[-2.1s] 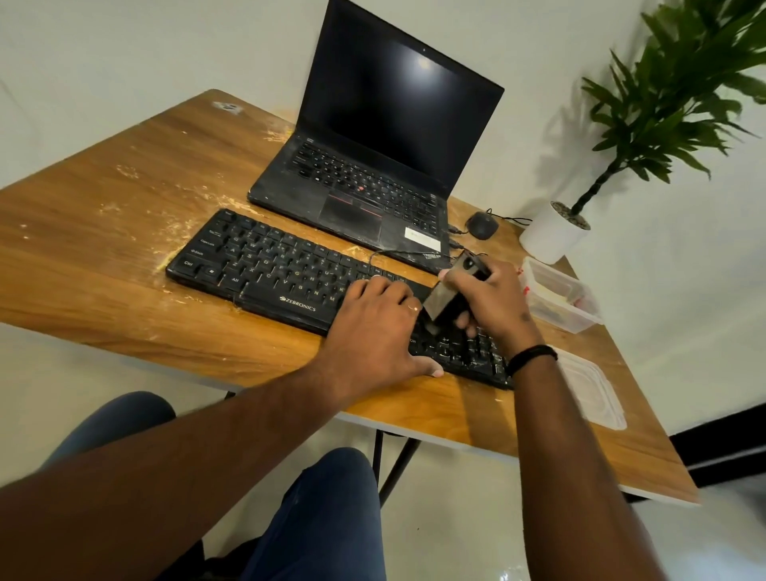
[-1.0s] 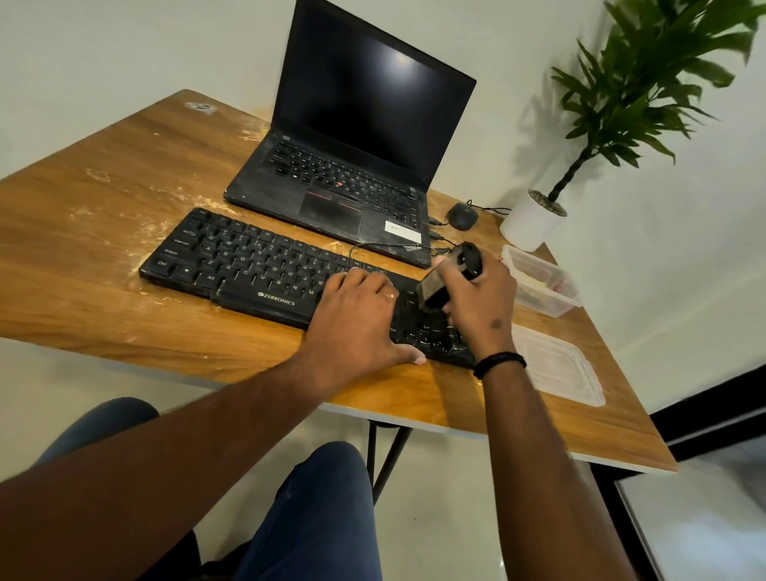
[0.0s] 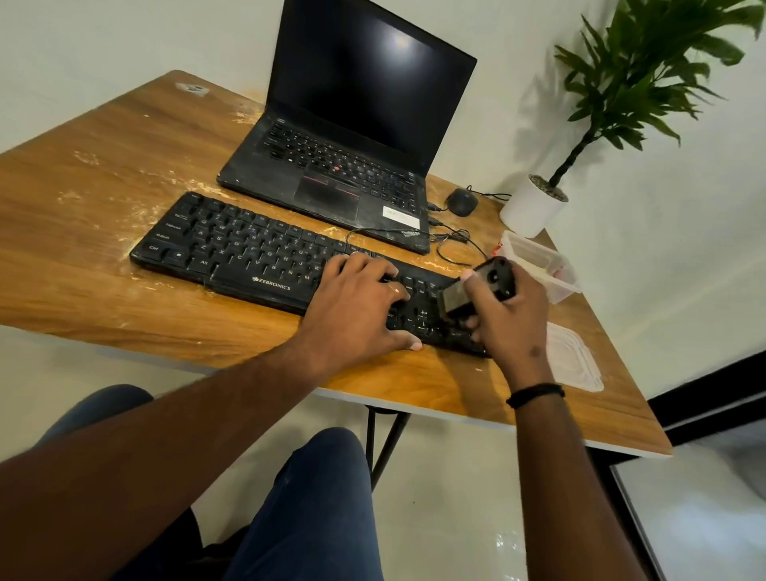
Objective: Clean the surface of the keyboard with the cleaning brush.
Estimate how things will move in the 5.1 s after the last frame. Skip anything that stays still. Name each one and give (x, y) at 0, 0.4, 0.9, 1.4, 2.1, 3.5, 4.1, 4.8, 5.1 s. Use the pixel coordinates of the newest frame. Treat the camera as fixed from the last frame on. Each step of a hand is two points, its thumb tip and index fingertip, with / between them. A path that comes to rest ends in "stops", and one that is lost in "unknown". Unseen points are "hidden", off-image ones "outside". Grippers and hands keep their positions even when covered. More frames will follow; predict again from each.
black cleaning brush: (476, 290) (469, 295) (457, 283) (467, 302) (454, 301) (436, 296) (519, 250) (504, 257) (512, 262)
left hand: (429, 340)/(410, 285) (437, 359)/(407, 288) (437, 365)/(404, 291) (436, 366)/(402, 292) (436, 366)/(402, 293) (438, 357)/(401, 298) (465, 341)/(455, 296) (456, 348)/(443, 320) (457, 344)/(443, 319)
right hand: (464, 269)/(470, 276) (460, 272)/(467, 277) (446, 265)/(452, 273) (456, 275)/(463, 290) (447, 272)/(454, 291) (424, 270)/(433, 291) (506, 235)/(520, 238) (489, 243)/(511, 241) (495, 248)/(518, 248)

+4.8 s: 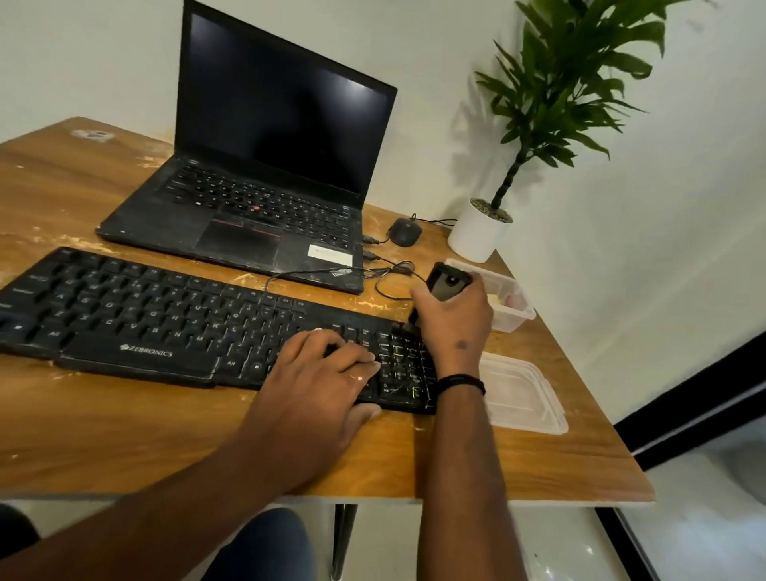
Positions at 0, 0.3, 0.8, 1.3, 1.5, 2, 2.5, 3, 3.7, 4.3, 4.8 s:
black cleaning brush: (439, 292) (448, 297) (454, 298) (423, 295) (424, 290) (452, 299) (427, 304) (434, 304) (427, 310) (461, 320) (456, 318)
left hand: (385, 410)/(375, 373) (385, 406)/(375, 371) (384, 403)/(370, 370) (382, 404)/(373, 367) (381, 404)/(372, 367) (387, 397)/(381, 352) stops
right hand: (420, 279)/(446, 274) (427, 284)/(455, 280) (435, 278)/(460, 276) (405, 283)/(427, 277) (409, 275)/(426, 273) (440, 280)/(454, 280) (415, 290)/(427, 289) (437, 294)/(447, 282) (416, 294)/(420, 288) (463, 292)/(472, 295) (448, 298)/(451, 298)

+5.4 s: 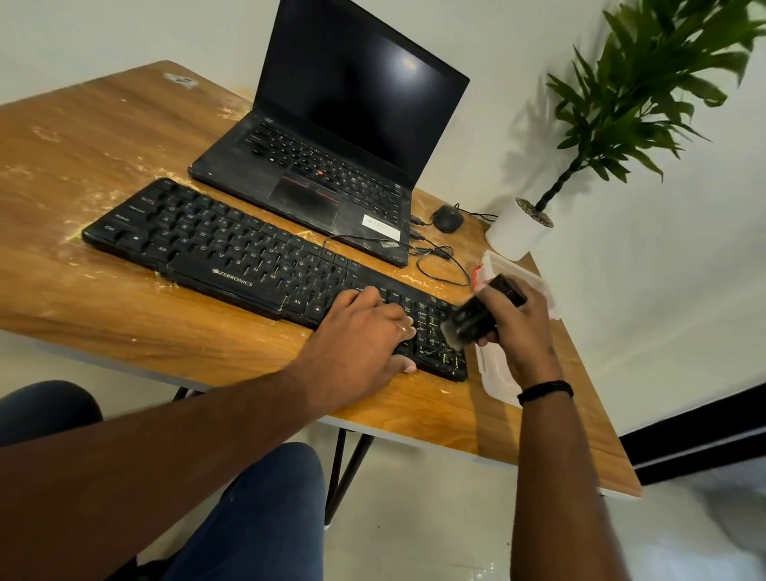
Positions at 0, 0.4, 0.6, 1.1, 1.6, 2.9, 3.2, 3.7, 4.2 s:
black cleaning brush: (482, 313) (469, 318) (461, 312) (449, 313) (444, 314) (494, 329) (492, 333) (501, 326) (479, 330)
right hand: (476, 286)/(478, 287) (458, 289)/(461, 292) (447, 286)/(452, 287) (437, 283)/(441, 285) (433, 293)/(443, 291) (483, 313)/(490, 315) (482, 313)/(488, 316) (493, 305)/(499, 310) (467, 309)/(472, 321)

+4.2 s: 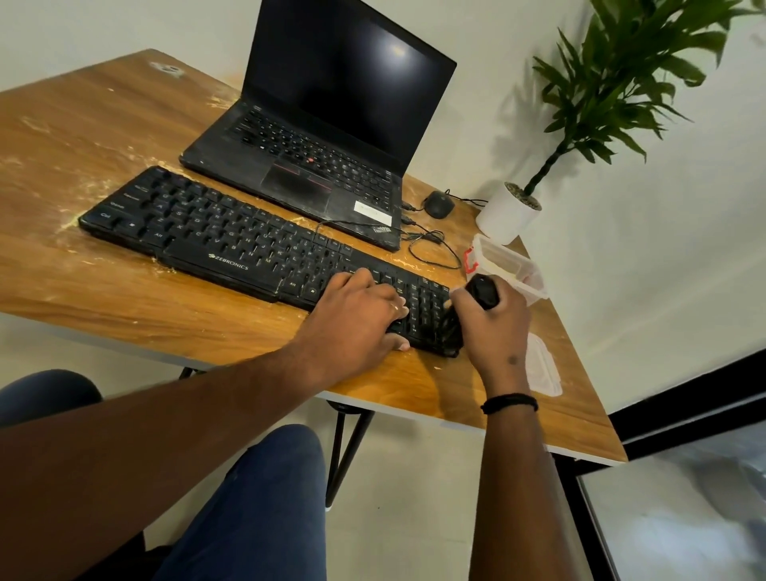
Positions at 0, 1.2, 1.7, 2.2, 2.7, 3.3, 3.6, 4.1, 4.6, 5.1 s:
black cleaning brush: (469, 307) (480, 304) (473, 292) (439, 281) (455, 284) (444, 275) (437, 266) (433, 274) (446, 275) (457, 278)
right hand: (457, 287)/(461, 298) (475, 280)/(478, 291) (470, 268)/(477, 281) (428, 260)/(448, 262) (433, 264)/(455, 261) (425, 257)/(444, 263) (418, 248)/(436, 255) (412, 259)/(429, 274) (436, 252)/(445, 277) (438, 265)/(451, 272)

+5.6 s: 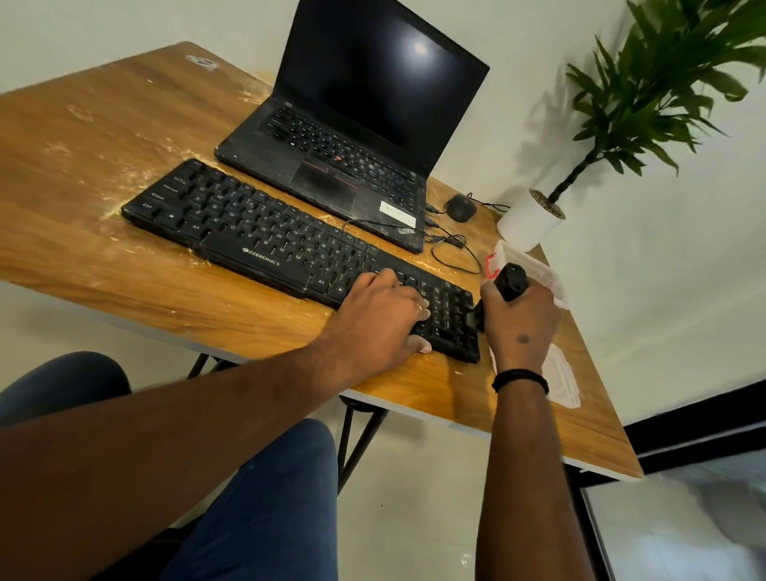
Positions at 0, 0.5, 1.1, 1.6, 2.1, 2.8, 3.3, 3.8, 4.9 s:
black cleaning brush: (500, 292) (491, 293) (473, 307) (495, 325) (486, 326) (457, 316) (459, 315) (469, 311) (474, 276)
left hand: (439, 339)/(433, 302) (439, 338)/(433, 303) (437, 340)/(431, 305) (440, 340)/(433, 302) (437, 341)/(433, 303) (419, 330)/(421, 309) (423, 332)/(426, 307) (432, 340)/(421, 308) (435, 336)/(429, 294)
right hand: (489, 275)/(492, 289) (473, 274)/(483, 284) (454, 289)/(464, 304) (481, 302)/(487, 319) (472, 303)/(478, 319) (444, 295)/(448, 313) (455, 287)/(456, 305) (471, 282)/(470, 295) (466, 255)/(467, 270)

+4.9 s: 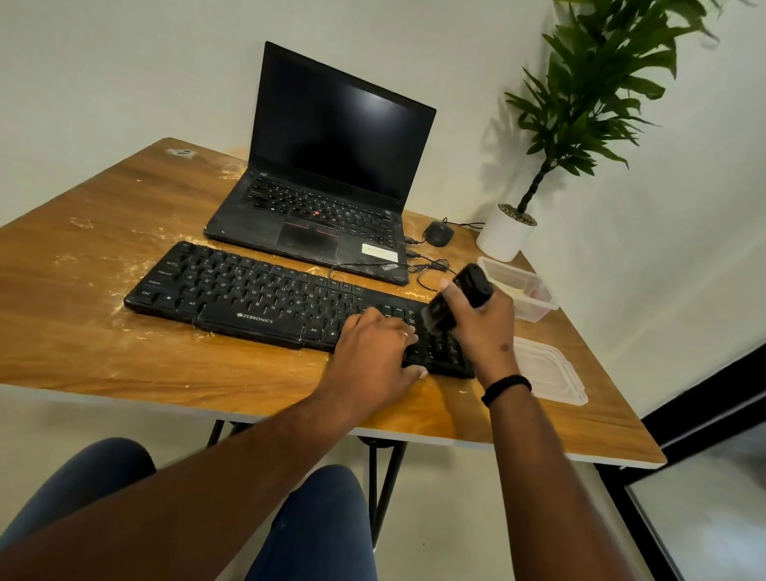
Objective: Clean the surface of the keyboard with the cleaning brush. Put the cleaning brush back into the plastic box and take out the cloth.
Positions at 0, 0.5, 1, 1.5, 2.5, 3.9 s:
black cleaning brush: (457, 298) (465, 283) (481, 291) (401, 276) (369, 243) (544, 361)
left hand: (433, 361)/(420, 323) (432, 360)/(420, 322) (432, 360)/(421, 322) (368, 292)/(347, 270) (335, 268)/(346, 194) (550, 365)/(533, 337)
right hand: (445, 281)/(450, 294) (448, 273)/(458, 277) (466, 275)/(472, 284) (421, 269)/(415, 270) (340, 228)/(418, 200) (570, 361)/(571, 361)

